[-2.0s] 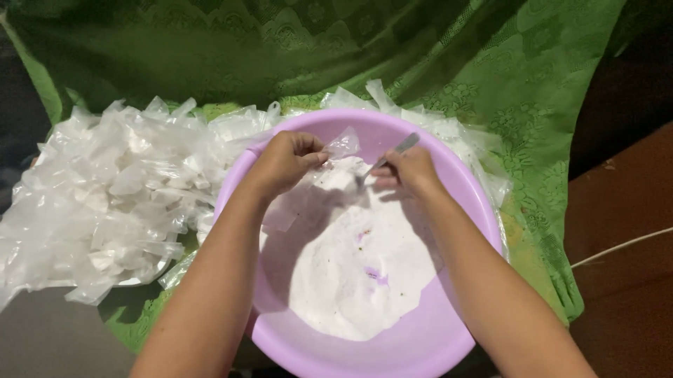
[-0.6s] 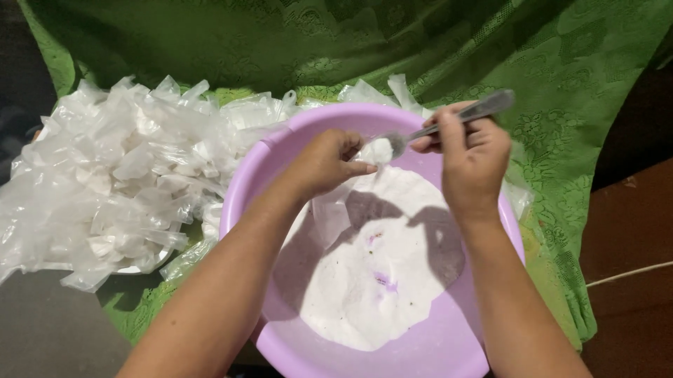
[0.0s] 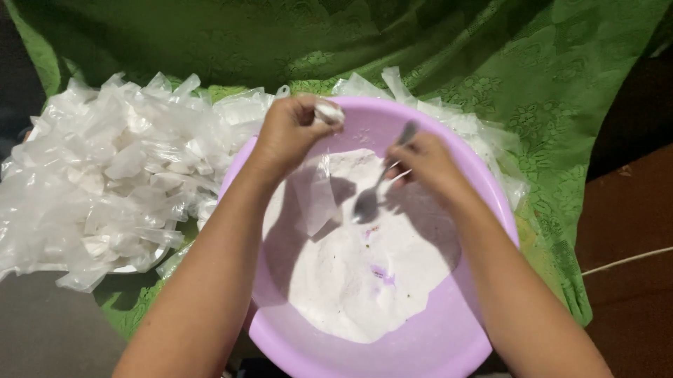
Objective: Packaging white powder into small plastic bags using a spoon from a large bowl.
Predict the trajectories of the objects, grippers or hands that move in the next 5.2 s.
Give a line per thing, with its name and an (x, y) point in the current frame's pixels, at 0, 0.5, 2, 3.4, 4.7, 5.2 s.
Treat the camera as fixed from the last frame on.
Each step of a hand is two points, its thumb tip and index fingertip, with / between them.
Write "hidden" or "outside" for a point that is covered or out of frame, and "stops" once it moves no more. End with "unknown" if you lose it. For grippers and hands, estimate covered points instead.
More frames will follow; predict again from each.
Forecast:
metal spoon: (387, 173) (433, 138) (417, 169) (399, 246) stops
small clear plastic bag: (318, 168) (322, 188) (353, 158) (382, 159) (397, 132) (387, 136)
left hand: (343, 136)/(342, 113) (344, 181)/(349, 164) (368, 157)/(364, 138) (356, 159)/(368, 139) (381, 163)/(377, 177) (363, 163)/(354, 159)
right hand: (392, 152)/(390, 161) (452, 117)/(446, 120) (419, 134)/(414, 140) (397, 121)/(405, 125) (370, 145)/(385, 137) (443, 113)/(443, 128)

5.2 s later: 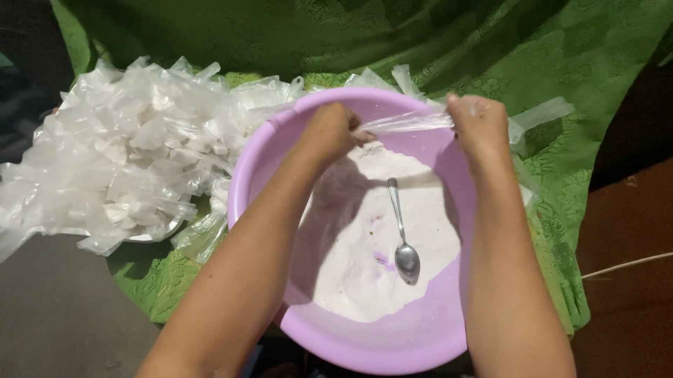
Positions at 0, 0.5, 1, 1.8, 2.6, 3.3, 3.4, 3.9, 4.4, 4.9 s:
small clear plastic bag: (394, 124) (388, 139) (379, 124) (213, 73) hidden hidden hidden hidden hidden hidden
small clear plastic bag: hidden hidden hidden hidden (531, 191) (537, 241) (541, 240) (439, 233) (446, 239) (466, 254)
left hand: (370, 149)/(361, 145) (387, 122)/(389, 114) (366, 105)/(371, 106) (247, 98)/(241, 104) (341, 126)/(328, 86) (340, 135)/(334, 93) (359, 146)/(353, 113) (450, 144)/(447, 148) (472, 194)/(447, 181) (476, 227)/(516, 186)
right hand: (449, 104)/(449, 118) (393, 152)/(395, 151) (381, 149)/(380, 142) (368, 126)/(364, 114) (562, 145)/(560, 128) (553, 239)/(552, 242) (555, 234)/(557, 232) (421, 230)/(417, 239) (455, 210)/(446, 221) (456, 213)/(457, 231)

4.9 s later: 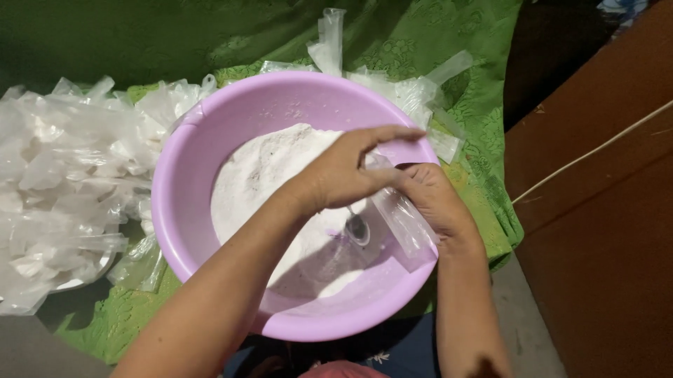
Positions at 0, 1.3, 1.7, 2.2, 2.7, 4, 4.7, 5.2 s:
metal spoon: (351, 212) (333, 190) (320, 193) (389, 94) (388, 93) (287, 48) (302, 132) (364, 75)
small clear plastic bag: (397, 208) (274, 128) (283, 141) (287, 153) (287, 153) (280, 144) (281, 139) (289, 145)
left hand: (396, 181)/(423, 134) (278, 93)/(269, 111) (288, 117)/(288, 104) (306, 120)/(298, 128) (306, 117)/(298, 135) (309, 120)/(302, 111) (304, 113)/(295, 99) (302, 130)/(295, 112)
right hand: (380, 173)/(385, 189) (317, 150)/(319, 161) (309, 141)/(314, 145) (437, 56)/(421, 65) (439, 56)/(425, 65) outside (330, 102)/(324, 106) (419, 53)/(413, 50)

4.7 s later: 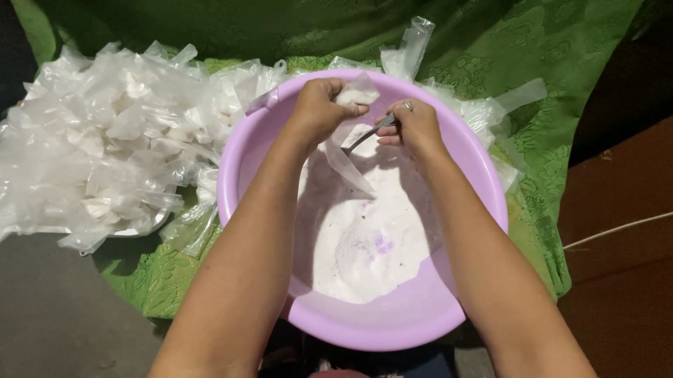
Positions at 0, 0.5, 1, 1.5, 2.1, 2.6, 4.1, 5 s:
metal spoon: (370, 133) (450, 88) (459, 85) (456, 85) (384, 217) stops
small clear plastic bag: (342, 136) (347, 143) (365, 152) (362, 153) (359, 140) (394, 114) (393, 118) (355, 102)
left hand: (372, 114)/(365, 99) (366, 131)/(361, 112) (379, 147)/(389, 133) (375, 150)/(390, 134) (375, 132)/(382, 117) (387, 143)/(386, 119) (375, 117)/(373, 136) (336, 95)/(340, 89)
right hand: (398, 109)/(390, 112) (503, 75)/(497, 70) (519, 63)/(508, 62) (526, 40)/(509, 46) (401, 104)/(400, 99) (415, 60)/(416, 59) (436, 73)/(441, 49) (390, 116)/(390, 120)

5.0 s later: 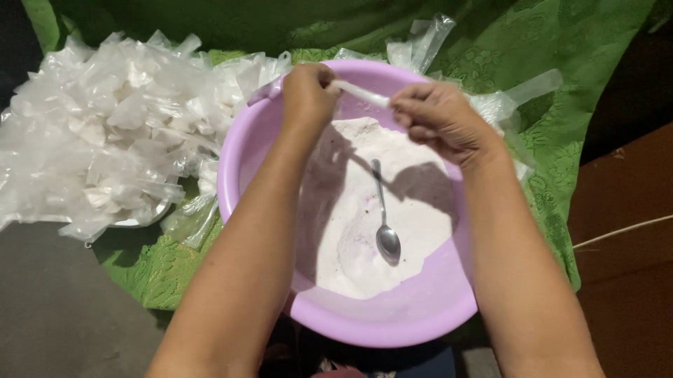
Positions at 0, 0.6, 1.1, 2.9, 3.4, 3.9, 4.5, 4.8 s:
small clear plastic bag: (357, 92) (364, 105) (375, 108) hidden hidden hidden hidden hidden
small clear plastic bag: hidden hidden hidden (516, 205) (462, 165) (371, 120) (353, 115) (340, 112)
small clear plastic bag: hidden hidden hidden (516, 205) (462, 165) (373, 102) (449, 59) (445, 84)
left hand: (339, 86)/(343, 80) (357, 105)/(359, 102) (368, 112)/(372, 108) (121, 228)/(132, 216) (447, 104)/(443, 144) (378, 88)/(379, 82) (366, 83)/(365, 101) (352, 89)/(354, 92)
right hand: (394, 107)/(393, 111) (378, 100)/(381, 104) (392, 85)/(391, 86) (510, 186)/(508, 188) (472, 147)/(478, 141) (413, 68)/(412, 60) (487, 41)/(492, 41) (466, 91)/(465, 92)

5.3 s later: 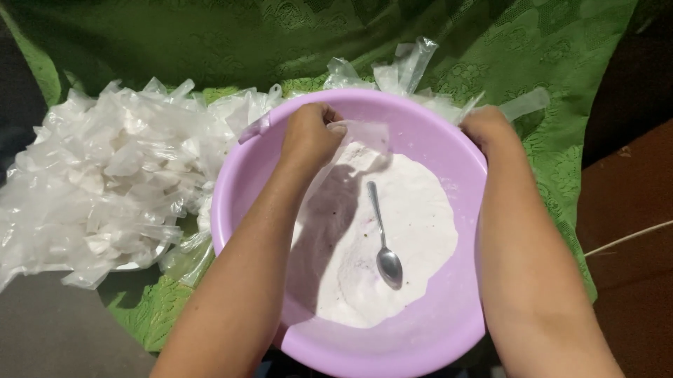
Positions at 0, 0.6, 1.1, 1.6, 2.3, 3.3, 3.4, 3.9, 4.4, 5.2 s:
metal spoon: (382, 235) (382, 235) (382, 235) (382, 235) (385, 234) (353, 157) (370, 151) (446, 108) (446, 103) (449, 101)
small clear plastic bag: (342, 145) (355, 152) (403, 115) (387, 120) (327, 167) (335, 150) (335, 158) (316, 169) (321, 167) (328, 159)
left hand: (345, 134)/(342, 127) (367, 140)/(364, 135) (371, 151)/(359, 166) (390, 154)/(383, 113) (329, 164)/(315, 150) (346, 111)/(343, 124) (349, 123)/(345, 138) (355, 141)/(348, 139) (347, 134)/(356, 132) (360, 136)/(362, 125)
right hand: (459, 128)/(464, 128) (382, 147)/(371, 133) (443, 96)/(437, 95) (378, 155)/(382, 171) (371, 198)/(380, 190) (364, 134)/(357, 145) (386, 124)/(375, 132) (486, 73)/(474, 80) (488, 67)/(477, 74) (494, 65)/(484, 73)

